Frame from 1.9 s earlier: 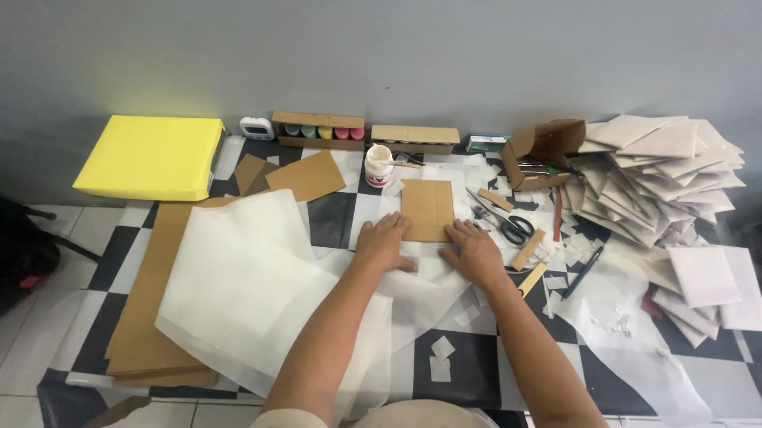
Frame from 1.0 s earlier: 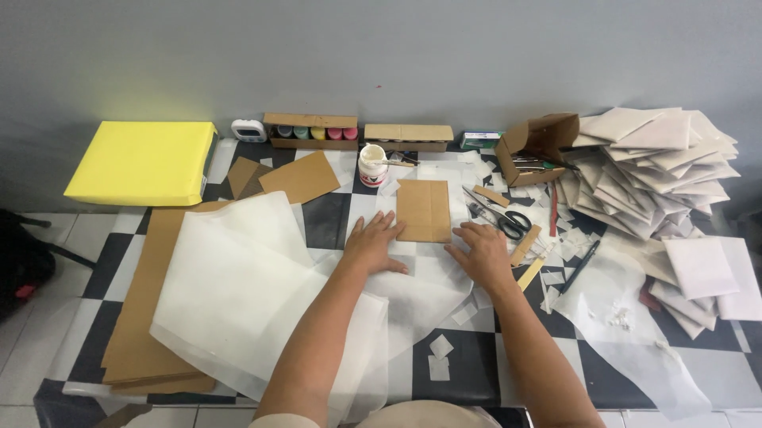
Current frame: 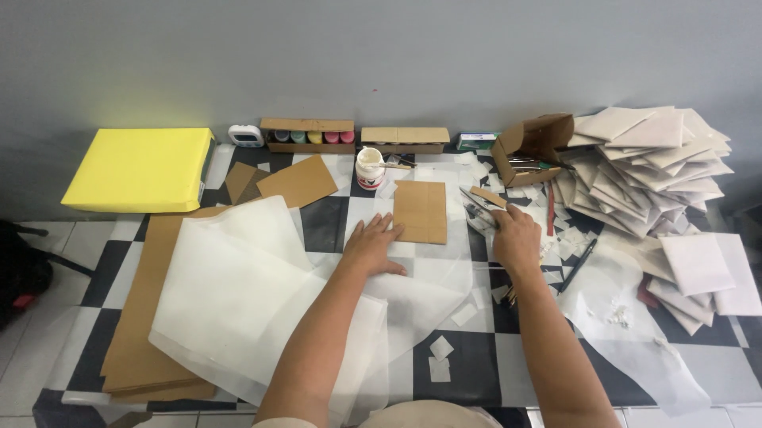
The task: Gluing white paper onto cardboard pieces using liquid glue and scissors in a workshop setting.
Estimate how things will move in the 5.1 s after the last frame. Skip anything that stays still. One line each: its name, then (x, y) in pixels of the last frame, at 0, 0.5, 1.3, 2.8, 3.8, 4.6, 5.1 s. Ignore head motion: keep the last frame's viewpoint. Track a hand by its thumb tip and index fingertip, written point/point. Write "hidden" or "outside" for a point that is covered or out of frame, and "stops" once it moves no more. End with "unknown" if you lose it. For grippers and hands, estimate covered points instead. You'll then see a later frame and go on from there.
black-handled scissors: (488, 212) (502, 213) (519, 263) (494, 259) (484, 259) (475, 258) (468, 257)
right hand: (503, 227)/(493, 213) (520, 229)/(513, 216) (532, 279)/(524, 269) (511, 273)/(504, 263) (499, 272)/(490, 261) (492, 270)/(483, 260) (486, 271)/(475, 259)

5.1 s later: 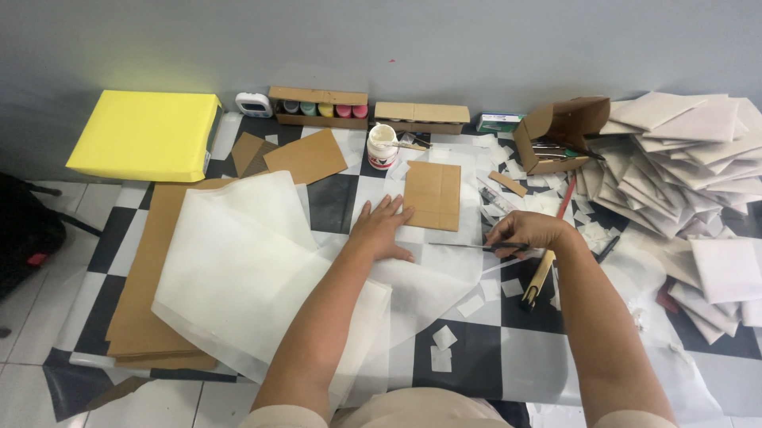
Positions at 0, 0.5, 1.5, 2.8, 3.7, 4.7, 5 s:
black-handled scissors: (479, 246) (472, 245) (456, 244) (440, 245) (430, 244) (421, 244) (501, 198)
left hand: (414, 260)/(412, 210) (414, 260)/(412, 211) (415, 260)/(413, 210) (414, 260)/(413, 210) (413, 260)/(413, 210) (411, 263)/(410, 201) (374, 309)/(384, 242)
right hand: (497, 262)/(486, 248) (489, 259)/(480, 248) (473, 259)/(466, 248) (455, 260)/(450, 248) (441, 259)/(435, 247) (435, 258)/(426, 244) (510, 219)/(507, 200)

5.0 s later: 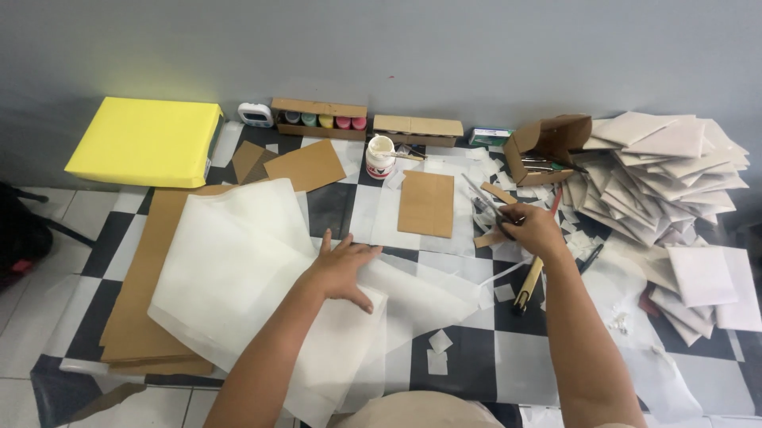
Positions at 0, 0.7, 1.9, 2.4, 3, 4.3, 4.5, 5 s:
small brown cardboard rectangle: (426, 203) (426, 203) (416, 246) (414, 251) (413, 249) (424, 248) stops
small cut piece of translucent white paper: (426, 207) (426, 207) (416, 250) (413, 255) (413, 253) (423, 250) stops
large translucent white paper sheet: (393, 294) (299, 208) (282, 169) stops
stack of white paper sheets: (254, 288) (225, 253) (212, 250) stops
left hand: (374, 314)/(383, 249) (265, 190)/(265, 197) (383, 257)/(374, 261) (382, 257)/(370, 263) (367, 246)/(358, 248) (429, 282)/(420, 238) (429, 275)/(420, 237) (429, 272)/(420, 236)
right hand: (502, 228)/(500, 210) (495, 223)/(500, 208) (413, 275)/(425, 274) (413, 246)/(425, 207) (403, 272)/(423, 227) (460, 246)/(458, 234) stops

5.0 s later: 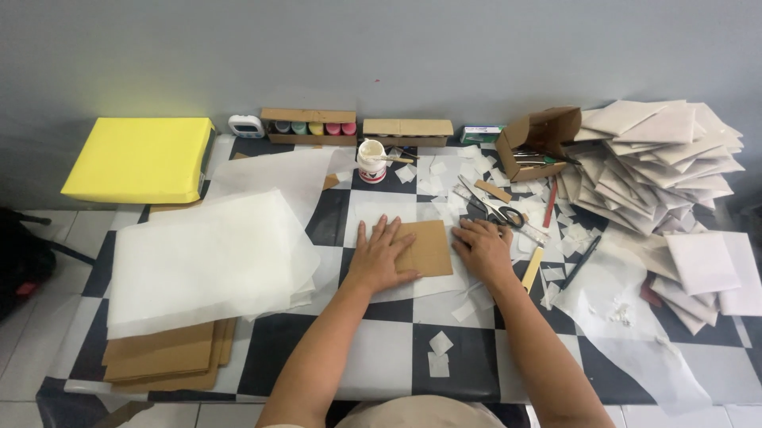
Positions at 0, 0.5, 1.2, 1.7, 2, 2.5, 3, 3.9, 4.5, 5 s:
left hand: (424, 273)/(414, 237) (418, 259)/(414, 237) (419, 258)/(414, 237) (418, 259)/(413, 236) (418, 260)/(413, 236) (443, 265)/(442, 241) (453, 274)/(442, 241) (454, 280)/(444, 237) (457, 281)/(426, 223) (458, 278)/(426, 224)
right hand: (456, 243)/(454, 232) (472, 237)/(471, 222) (450, 252)/(440, 242) (443, 260)/(434, 229) (439, 262)/(434, 218) (439, 263)/(431, 215) (438, 264)/(432, 215) (433, 275)/(431, 207) (435, 276)/(431, 205) (437, 273)/(441, 208)

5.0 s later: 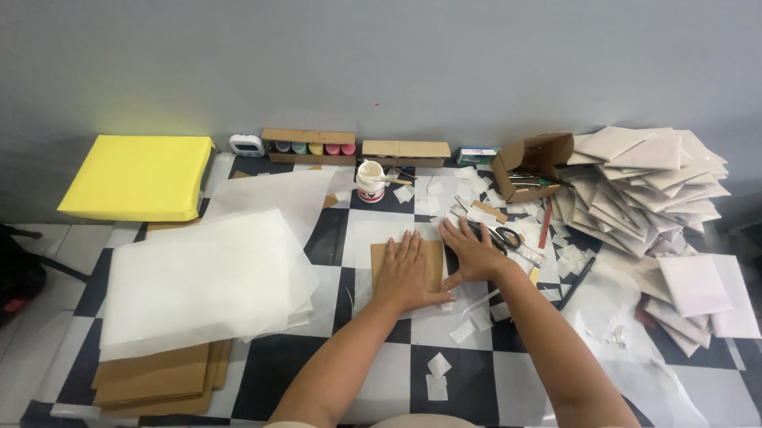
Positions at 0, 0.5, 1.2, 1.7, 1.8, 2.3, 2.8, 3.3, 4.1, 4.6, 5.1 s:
wooden glue brush: (393, 181) (393, 181) (385, 170) (381, 167) (380, 163) (364, 163) (380, 165) (375, 176) (458, 205) (478, 241) (475, 244)
white glue jar with red label: (370, 182) (370, 182) (370, 182) (370, 182) (370, 182) (367, 182) (366, 193) stops
left hand: (456, 298)/(424, 243) (446, 281)/(431, 244) (442, 282)/(426, 244) (440, 280)/(423, 242) (438, 281)/(424, 241) (437, 279)/(422, 242) (437, 280)/(422, 243) (436, 280)/(421, 242) (440, 281)/(424, 243) stops
right hand: (435, 293)/(439, 227) (435, 202)/(438, 176) (396, 172)/(392, 169) (394, 165)/(392, 166) (386, 166)/(386, 169) (370, 164)/(372, 167) (396, 145)/(391, 151) (384, 160)/(381, 167) (487, 196)/(479, 197) (506, 248)/(497, 240) (502, 248)/(493, 239)

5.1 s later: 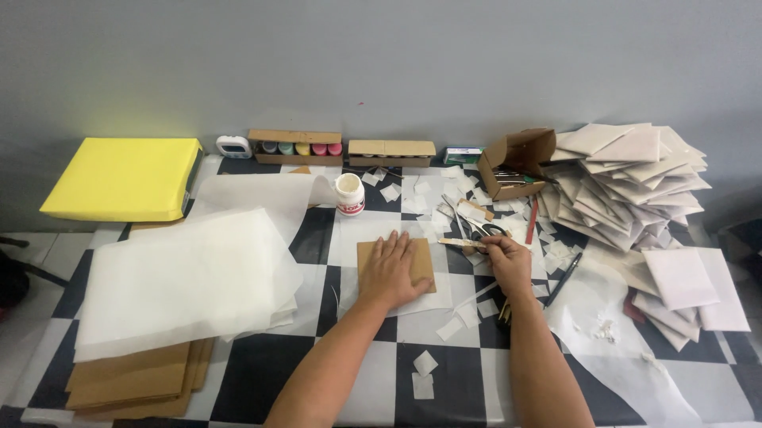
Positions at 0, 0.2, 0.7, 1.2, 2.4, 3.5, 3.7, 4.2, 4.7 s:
wooden glue brush: (463, 243) (463, 244) (464, 243) (462, 243) (466, 239) (465, 257) (463, 258) (466, 264) (465, 271)
right hand: (491, 247)/(482, 238) (482, 247)/(481, 239) (484, 245)/(484, 238) (482, 246)/(481, 238) (484, 243)/(484, 236) (484, 255)/(481, 247) (477, 263)/(477, 251) (485, 269)/(481, 258) (482, 273)/(478, 264)

